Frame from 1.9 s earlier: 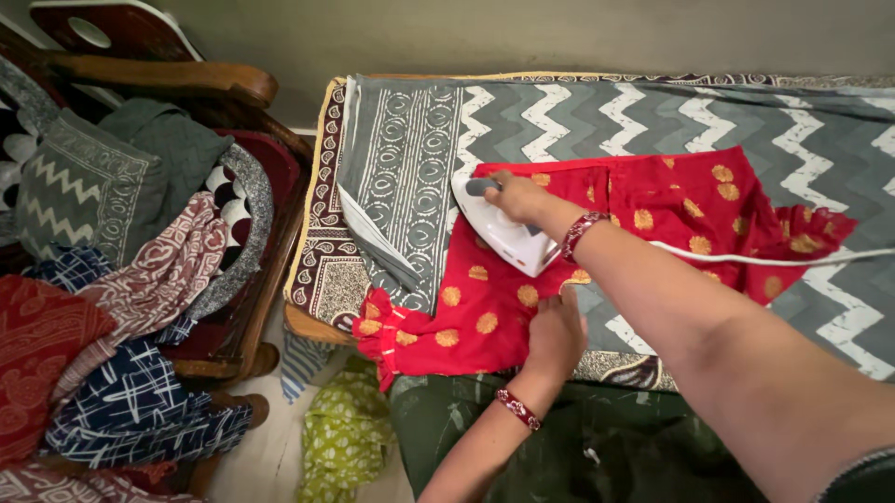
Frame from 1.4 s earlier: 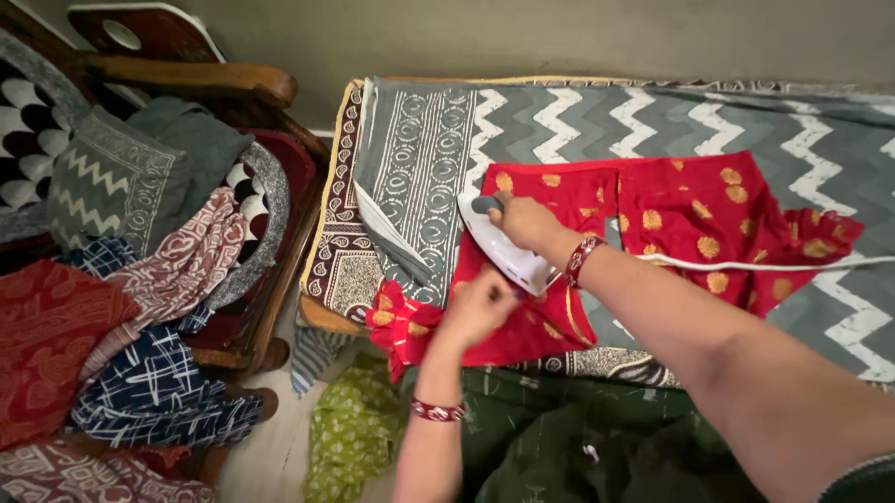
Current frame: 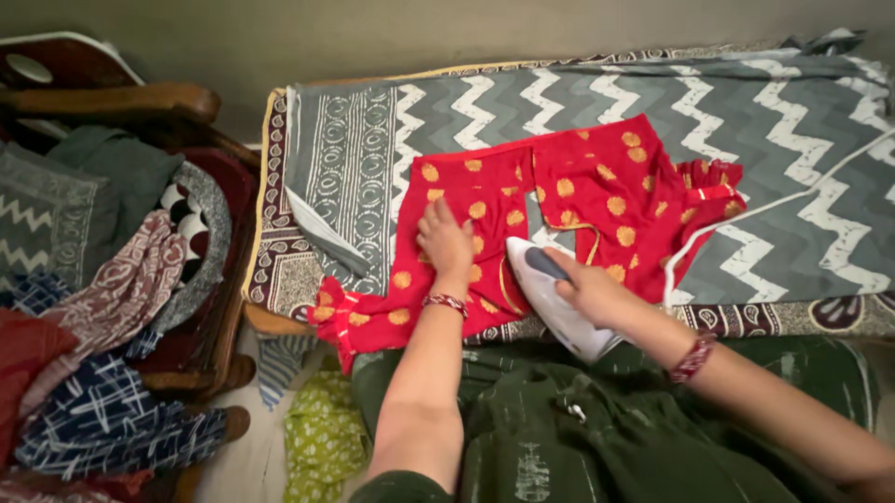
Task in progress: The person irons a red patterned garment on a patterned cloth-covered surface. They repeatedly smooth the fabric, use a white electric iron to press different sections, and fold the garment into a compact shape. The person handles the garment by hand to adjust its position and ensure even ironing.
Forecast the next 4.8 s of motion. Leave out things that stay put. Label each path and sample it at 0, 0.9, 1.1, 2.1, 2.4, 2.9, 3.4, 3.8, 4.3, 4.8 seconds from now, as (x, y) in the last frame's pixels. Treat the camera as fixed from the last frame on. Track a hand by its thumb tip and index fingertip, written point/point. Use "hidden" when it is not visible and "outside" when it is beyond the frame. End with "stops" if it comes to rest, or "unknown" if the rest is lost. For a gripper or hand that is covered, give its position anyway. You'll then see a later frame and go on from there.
white electric iron: (562, 296) (553, 274) (567, 296) (553, 251) (562, 254) (603, 278) (670, 293) (617, 308) (528, 286) (526, 269)
left hand: (465, 222)/(444, 207) (442, 205)/(438, 209) (445, 205)/(439, 207) (503, 269)/(501, 259) (508, 278)/(509, 273) (495, 283)/(497, 276) (520, 221)/(516, 221) (482, 233)/(483, 220) (434, 284)/(414, 273) (437, 289)/(417, 270)
right hand: (561, 288)/(553, 250) (546, 258)/(544, 224) (562, 292)/(554, 253) (542, 230)/(532, 201) (551, 242)/(535, 212) (598, 254)/(593, 219) (670, 279)/(665, 231) (615, 304)/(595, 259) (515, 267)/(506, 244) (509, 254)/(495, 227)

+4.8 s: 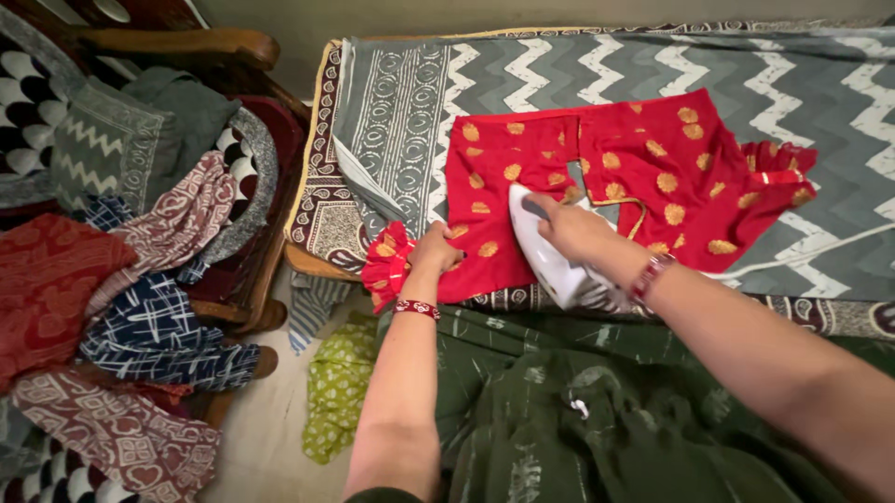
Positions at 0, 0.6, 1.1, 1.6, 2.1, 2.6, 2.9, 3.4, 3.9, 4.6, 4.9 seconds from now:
white electric iron: (558, 245) (552, 268) (546, 258) (546, 268) (538, 216) (537, 206) (540, 203) (549, 263) (560, 279) (565, 293) (738, 313)
left hand: (463, 257)/(445, 236) (468, 178)/(458, 180) (521, 148)/(522, 129) (531, 95)/(526, 94) (539, 111)/(534, 105) (535, 117)/(539, 105) (470, 142)/(474, 125) (392, 246)/(388, 230) (411, 237)/(409, 223) (498, 205)/(506, 203) (567, 231)/(556, 206)
right hand: (542, 227)/(531, 197) (537, 248)/(530, 217) (540, 247)/(533, 213) (539, 255)/(535, 219) (534, 200)/(533, 173) (531, 184)/(529, 159) (534, 176)/(535, 154) (542, 250)/(534, 215) (557, 267)/(545, 233) (561, 287)/(542, 251) (750, 306)/(719, 252)

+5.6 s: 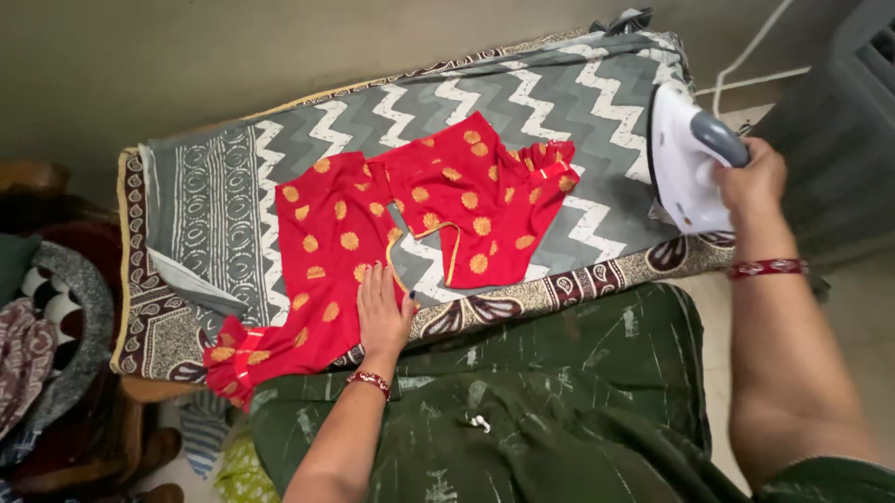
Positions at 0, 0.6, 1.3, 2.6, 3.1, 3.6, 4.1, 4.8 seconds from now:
red blouse with gold dots: (392, 226) (392, 226) (392, 226) (294, 255) (309, 271) (316, 268) (251, 283) (287, 149)
left hand: (410, 296)/(385, 266) (411, 296)/(388, 268) (410, 300)/(386, 274) (220, 342)/(212, 337) (252, 343)/(196, 347) (318, 357)/(322, 345) (143, 343)/(133, 335) (173, 291)/(195, 269)
right hand: (717, 169)/(731, 149) (690, 190)/(724, 173) (677, 188)/(713, 172) (313, 349)/(268, 325) (396, 305)/(396, 277) (393, 314)/(404, 310) (308, 241)/(322, 244) outside

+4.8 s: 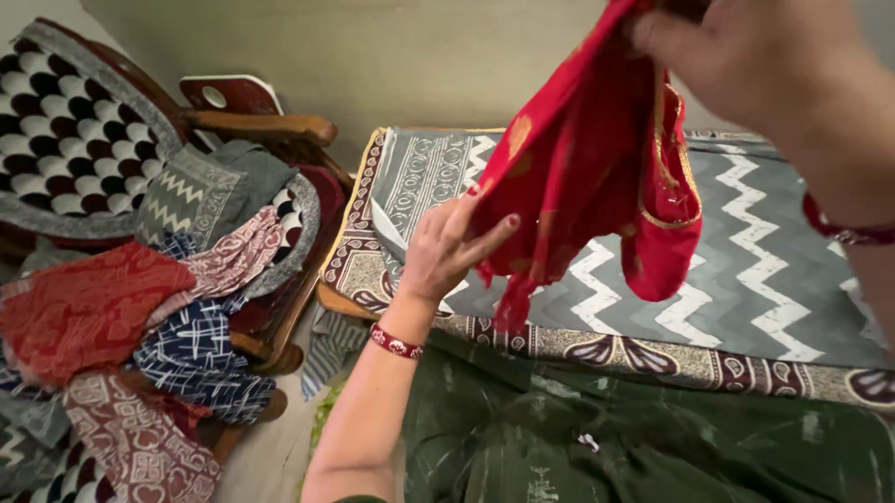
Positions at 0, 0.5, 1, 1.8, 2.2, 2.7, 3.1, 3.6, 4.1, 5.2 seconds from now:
white electric iron: hidden outside outside outside outside outside outside outside outside (620, 278)
red blouse with gold dots: (594, 161) (680, 186) (688, 162) (597, 217) (608, 207) (638, 69) (617, 237) (616, 266) stops
left hand: (470, 227)/(502, 216) (591, 231)/(574, 209) (639, 237)/(598, 194) (534, 156)/(542, 143) (490, 132)/(506, 101) (516, 65)/(524, 57) (512, 281)/(520, 269) (501, 335)/(507, 326) (610, 316)/(599, 278) (567, 313)/(567, 288)
right hand: (641, 31)/(646, 13) (753, 14)/outside (792, 16)/(826, 19) (849, 190)/(849, 180) (821, 150)/(819, 126) (814, 33)/(815, 29) (702, 300)/(697, 292) (702, 347)/(704, 332) outside (619, 274)/(615, 248)

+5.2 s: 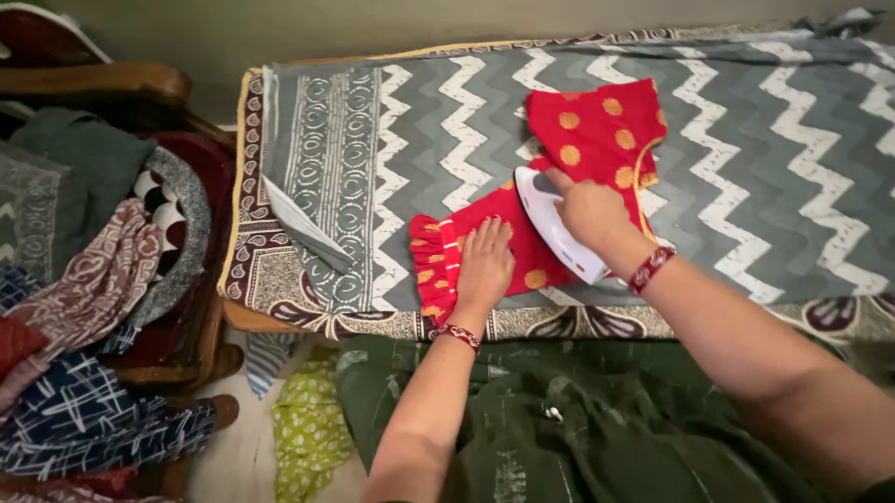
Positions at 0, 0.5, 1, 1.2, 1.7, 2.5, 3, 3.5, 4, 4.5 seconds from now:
white electric iron: (564, 224) (538, 260) (579, 291) (569, 247) (646, 300) (856, 186) (862, 194) (854, 196) (875, 212) (875, 212)
red blouse with gold dots: (557, 189) (557, 189) (557, 189) (557, 189) (557, 189) (559, 199) (568, 189) (314, 106) (415, 8) (393, 124)
left hand: (508, 254)/(504, 225) (458, 246)/(446, 220) (455, 245)/(443, 221) (454, 243)/(443, 219) (449, 238)/(439, 216) (447, 257)/(443, 247) (439, 199)/(441, 173) outside outside outside
right hand: (561, 204)/(554, 172) (536, 244)/(527, 208) (577, 275)/(568, 232) (568, 228)/(562, 191) (646, 281)/(640, 237) (813, 232)/(856, 212) (805, 236)/(828, 225) (787, 240)/(817, 226) (805, 276)/(867, 264) (527, 213)/(530, 171)

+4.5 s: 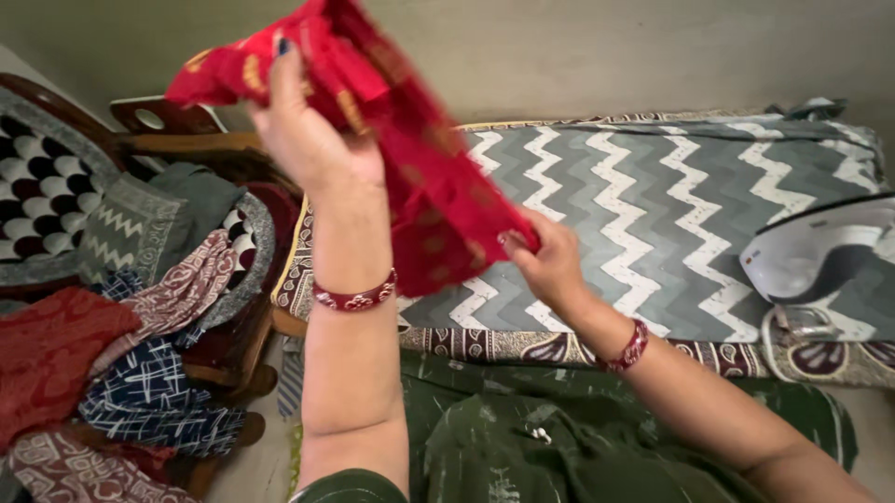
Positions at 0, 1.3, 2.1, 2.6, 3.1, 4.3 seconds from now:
white electric iron: (815, 251) (815, 251) (815, 251) (678, 282) (612, 284) (577, 265)
red blouse with gold dots: (399, 154) (560, 254) (544, 277) stops
left hand: (288, 56)/(264, 50) (457, 287)/(455, 282) (525, 266)/(518, 255) (528, 246)/(526, 247) (528, 258)/(521, 254) (504, 272)/(498, 271)
right hand: (504, 237)/(506, 206) (603, 327)/(602, 326) (794, 331)/(849, 320) (689, 295)/(713, 272) (612, 277)/(620, 263) (575, 257)/(584, 244)

